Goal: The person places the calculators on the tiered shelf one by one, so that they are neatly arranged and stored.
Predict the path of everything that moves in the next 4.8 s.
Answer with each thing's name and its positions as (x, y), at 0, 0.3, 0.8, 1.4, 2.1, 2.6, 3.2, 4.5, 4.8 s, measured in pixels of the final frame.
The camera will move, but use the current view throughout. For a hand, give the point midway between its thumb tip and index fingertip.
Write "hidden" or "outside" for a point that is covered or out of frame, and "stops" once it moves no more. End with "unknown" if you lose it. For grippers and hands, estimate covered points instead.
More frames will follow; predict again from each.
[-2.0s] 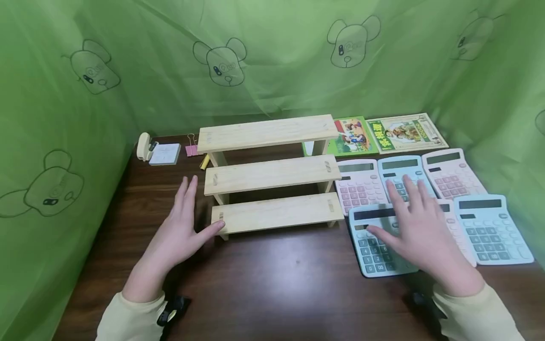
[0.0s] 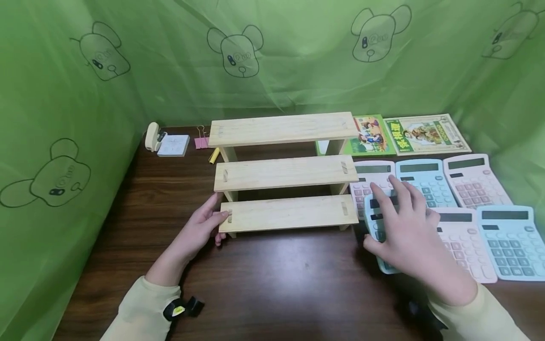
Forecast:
light blue calculator: (397, 232) (394, 214) (381, 191) (367, 165) (352, 146) (350, 137) (340, 130) (289, 125) (284, 124)
right hand: (369, 211) (368, 196) (358, 169) (344, 144) (329, 128) (330, 121) (315, 129) (299, 147) (297, 149)

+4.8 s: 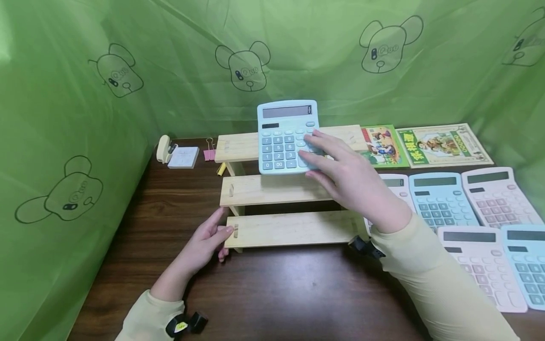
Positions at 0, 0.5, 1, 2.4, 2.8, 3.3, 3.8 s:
light blue calculator: (290, 137) (277, 134) (264, 133) (256, 133) stops
right hand: (302, 163) (296, 166) (284, 177) (343, 184) (360, 180) (375, 175) (364, 195)

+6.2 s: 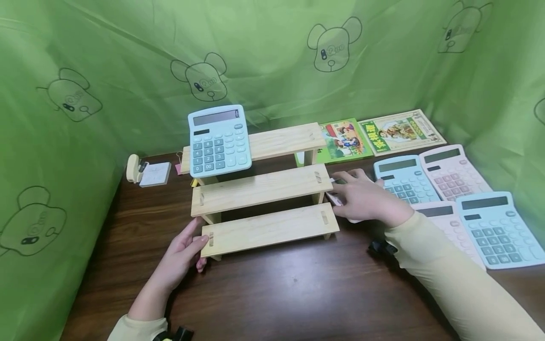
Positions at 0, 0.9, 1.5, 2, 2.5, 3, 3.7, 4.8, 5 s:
pale pink calculator: (355, 194) (362, 175) (368, 159) (354, 152) (335, 145) (324, 142) (311, 140) (283, 129) (283, 129)
right hand: (330, 197) (340, 165) (345, 151) (330, 144) (312, 142) (299, 147) (295, 159) (300, 155) (299, 155)

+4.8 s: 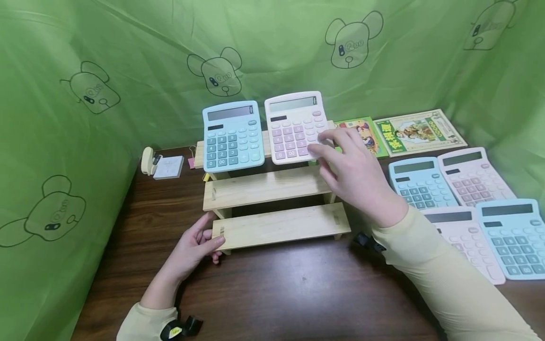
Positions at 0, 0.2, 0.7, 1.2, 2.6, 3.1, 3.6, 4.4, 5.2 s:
light blue calculator: (422, 186) (422, 186) (422, 186) (422, 186) (422, 186) (418, 186) (416, 185) (410, 184) (396, 183)
right hand: (315, 154) (313, 154) (309, 156) (307, 157) (380, 170) (397, 174) (392, 176) (390, 173) (378, 184)

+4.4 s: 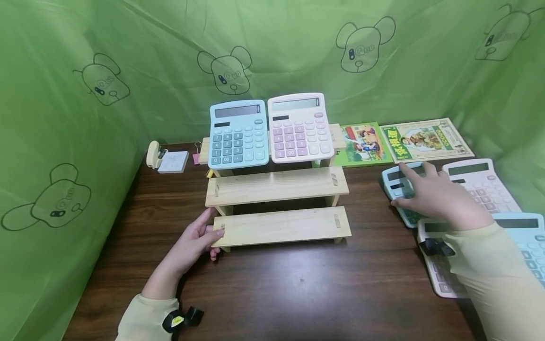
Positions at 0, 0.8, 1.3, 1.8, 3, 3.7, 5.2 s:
light blue calculator: (416, 192) (401, 191) (398, 191) (397, 191) (386, 183) (381, 182) (354, 193)
right hand: (395, 180) (383, 191) (380, 190) (382, 189) (373, 181) (369, 183) (343, 199)

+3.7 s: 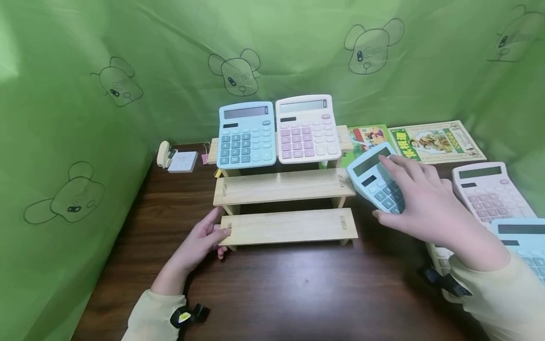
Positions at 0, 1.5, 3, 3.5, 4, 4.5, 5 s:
light blue calculator: (387, 183) (360, 193) (332, 200) (320, 197) (297, 190) (284, 183) (265, 179)
right hand: (376, 185) (349, 200) (323, 221) (319, 219) (314, 216) (304, 212) (290, 216)

